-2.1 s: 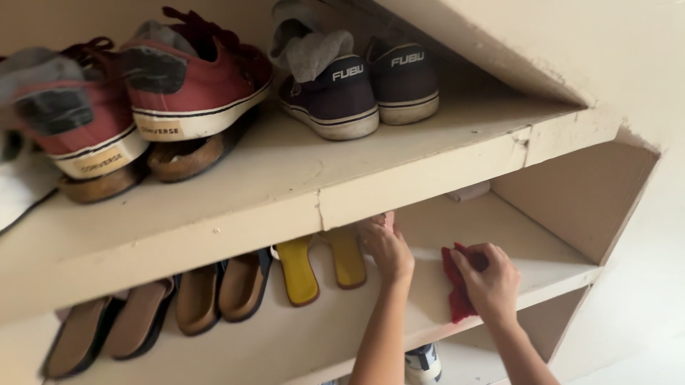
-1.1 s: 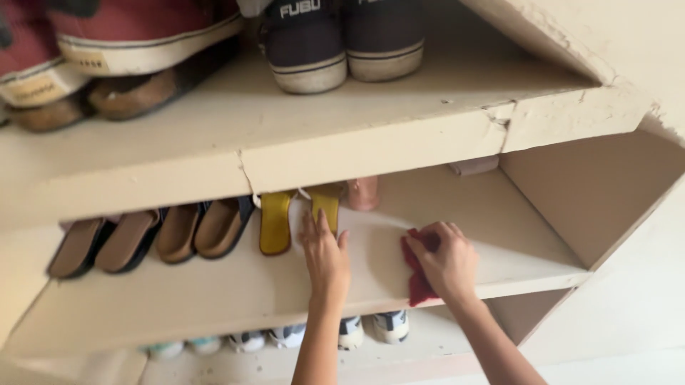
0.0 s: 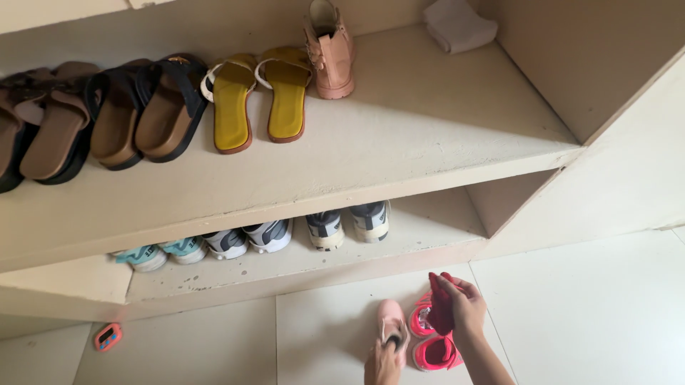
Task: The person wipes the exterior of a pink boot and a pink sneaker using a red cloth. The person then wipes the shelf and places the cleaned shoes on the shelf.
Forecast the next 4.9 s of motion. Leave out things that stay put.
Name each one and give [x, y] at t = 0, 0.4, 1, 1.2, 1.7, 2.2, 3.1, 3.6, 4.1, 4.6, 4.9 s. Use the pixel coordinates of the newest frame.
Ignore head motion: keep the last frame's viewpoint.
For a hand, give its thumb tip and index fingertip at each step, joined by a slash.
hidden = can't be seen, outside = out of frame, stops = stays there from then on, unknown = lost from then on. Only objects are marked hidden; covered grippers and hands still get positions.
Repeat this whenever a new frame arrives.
pink boot: [392, 327] [398, 310] [381, 300] [398, 272] [394, 160] [380, 135] [378, 134] [376, 170] [379, 143] [383, 140] [370, 132]
red cloth: [440, 304] [425, 269] [397, 299] [467, 212] [529, 111] [408, 174] [410, 171] [380, 127] [417, 92] [436, 111] [462, 110]
left hand: [399, 353]/[394, 339] [392, 302]/[391, 298] [373, 300]/[372, 302] [386, 276]/[378, 277] [397, 167]/[377, 117] [366, 141]/[368, 135] [376, 145]/[372, 136] [390, 153]/[365, 119] [383, 153]/[368, 127] [374, 147]/[366, 135] [381, 175]/[369, 106]
right hand: [444, 278]/[450, 279] [425, 265]/[429, 255] [393, 317]/[400, 294] [463, 252]/[478, 234] [567, 108]/[564, 96] [392, 202]/[394, 168] [402, 201]/[394, 170] [393, 141]/[383, 110] [424, 101]/[421, 71] [443, 123]/[442, 95] [478, 115]/[476, 101]

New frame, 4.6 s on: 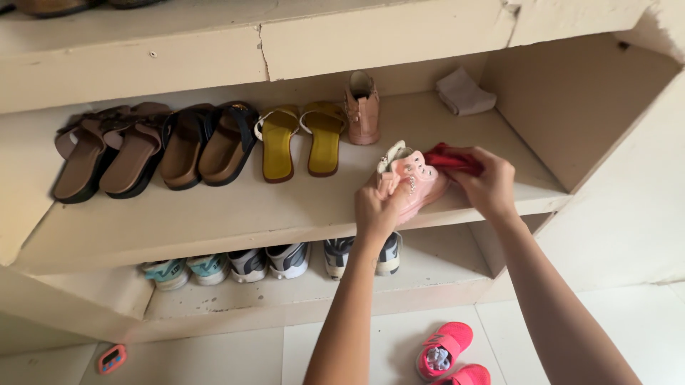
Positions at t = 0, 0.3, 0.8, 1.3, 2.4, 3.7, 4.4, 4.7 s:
pink boot: [412, 180] [403, 174] [413, 186] [411, 164] [412, 186] [408, 170] [408, 168] [408, 197]
red cloth: [452, 161] [471, 162] [478, 152] [416, 187] [420, 139] [421, 186] [422, 176] [408, 157]
left hand: [406, 185]/[398, 176] [408, 208]/[405, 154] [410, 199]/[368, 165] [410, 216]/[391, 174] [407, 199]/[385, 178] [387, 182]/[390, 176] [385, 184]/[389, 172] [386, 183]/[387, 180]
right hand: [457, 171]/[456, 150] [484, 166]/[482, 156] [496, 147]/[490, 138] [428, 215]/[409, 178] [433, 144]/[429, 129] [418, 218]/[411, 178] [433, 202]/[418, 161] [418, 168]/[406, 134]

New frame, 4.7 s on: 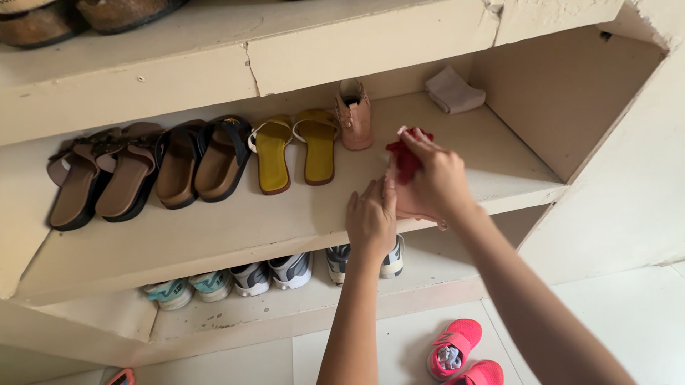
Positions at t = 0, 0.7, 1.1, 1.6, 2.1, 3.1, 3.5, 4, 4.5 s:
pink boot: [412, 195] [406, 194] [396, 170] [407, 183] [404, 180] [419, 185] [415, 171] [415, 186] [412, 179]
red cloth: [409, 154] [409, 152] [469, 167] [449, 183] [433, 191] [481, 160] [431, 202] [458, 195] [447, 226]
left hand: [389, 182]/[388, 179] [388, 180]/[391, 171] [362, 177]/[371, 173] [399, 216]/[364, 171] [431, 223]/[392, 156] [444, 218]/[404, 154] [419, 189]/[414, 161] [409, 177]/[384, 155] [405, 173]/[387, 149]
right hand: [419, 164]/[405, 131] [407, 162]/[397, 138] [481, 178]/[475, 142] [456, 187]/[447, 150] [440, 198]/[425, 173] [500, 145]/[506, 129] [425, 205]/[450, 166] [469, 184]/[456, 178] [441, 234]/[441, 212]

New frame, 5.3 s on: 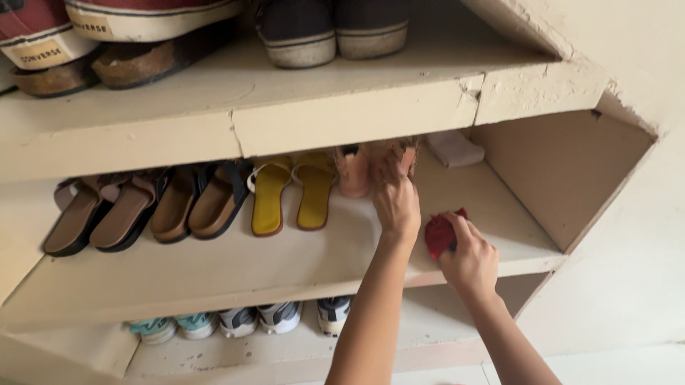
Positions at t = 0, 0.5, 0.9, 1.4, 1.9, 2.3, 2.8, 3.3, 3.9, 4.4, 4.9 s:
pink boot: [398, 160] [390, 159] [393, 156] [384, 162] stops
red cloth: [442, 233] [444, 233] [444, 231] [461, 220] [535, 242] [499, 250] [488, 220] [409, 250] [445, 234] [440, 236] [448, 241]
left hand: [404, 174]/[388, 148] [398, 179]/[370, 152] [398, 171]/[393, 151] [372, 200]/[337, 173] [334, 228]/[299, 209] [340, 221]/[301, 202] [335, 218]/[302, 205] [338, 220]/[306, 208] [394, 228]/[354, 209] [391, 218]/[355, 203] [387, 217]/[368, 205]
right hand: [445, 240]/[445, 213] [448, 240]/[448, 212] [447, 237]/[448, 211] [480, 207]/[471, 199] [501, 139]/[523, 147] [478, 227]/[468, 200] [462, 186]/[472, 180] [406, 237]/[402, 221] [438, 216]/[430, 202] [444, 230]/[436, 217] [437, 209]/[436, 194]

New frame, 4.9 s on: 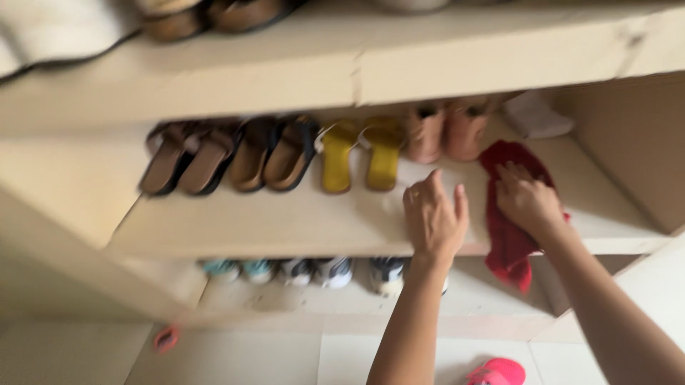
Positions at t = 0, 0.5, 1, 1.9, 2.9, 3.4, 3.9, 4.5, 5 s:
red cloth: [514, 214] [323, 220] [531, 197] [487, 177] [486, 210] [452, 217] [460, 218] [451, 256] [535, 221]
folded white socks: [537, 115] [537, 115] [537, 115] [537, 115] [537, 115] [537, 115] [542, 106] [377, 148] [369, 156]
left hand: [460, 185]/[438, 171] [355, 180]/[337, 171] [448, 174]/[423, 158] [434, 179]/[406, 165] [451, 188]/[415, 169] [465, 212]/[444, 196] [457, 207]/[441, 195] [450, 201]/[444, 191] [429, 187]/[418, 168]
right hand: [506, 179]/[506, 164] [360, 220]/[354, 199] [536, 162]/[530, 155] [494, 173]/[492, 167] [482, 212]/[465, 192] [483, 167]/[476, 159] [535, 135]/[533, 121] [428, 143]/[426, 121] [537, 202]/[532, 181]

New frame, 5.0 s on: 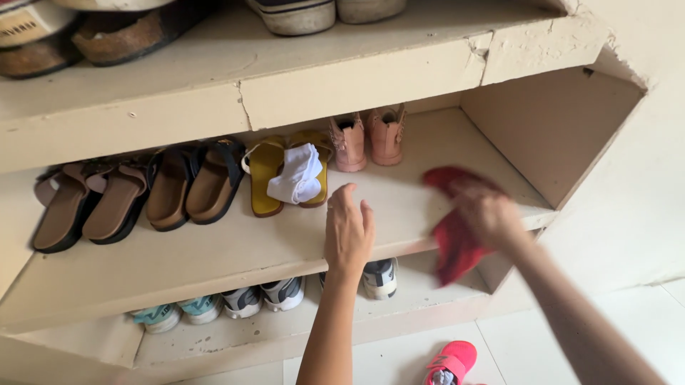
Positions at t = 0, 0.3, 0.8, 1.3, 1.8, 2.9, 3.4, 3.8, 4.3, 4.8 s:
red cloth: [462, 222] [467, 214] [430, 188] [456, 164] [495, 210] [443, 222] [481, 218] [397, 250] [437, 250] [442, 189]
left hand: [364, 205]/[352, 187] [393, 206]/[361, 181] [401, 196]/[362, 176] [387, 212]/[353, 188] [392, 219]/[359, 194] [397, 215]/[357, 190] [395, 221]/[357, 194] [371, 205]/[353, 189] [356, 202]/[354, 194] [369, 199]/[354, 196]
right hand: [461, 205]/[454, 186] [452, 214]/[447, 188] [285, 212]/[273, 201] [414, 168]/[413, 151] [465, 209]/[468, 187] [412, 226]/[405, 209] [477, 179]/[474, 172] [376, 245]/[377, 245] [403, 151]/[406, 161] [425, 182]/[424, 170]

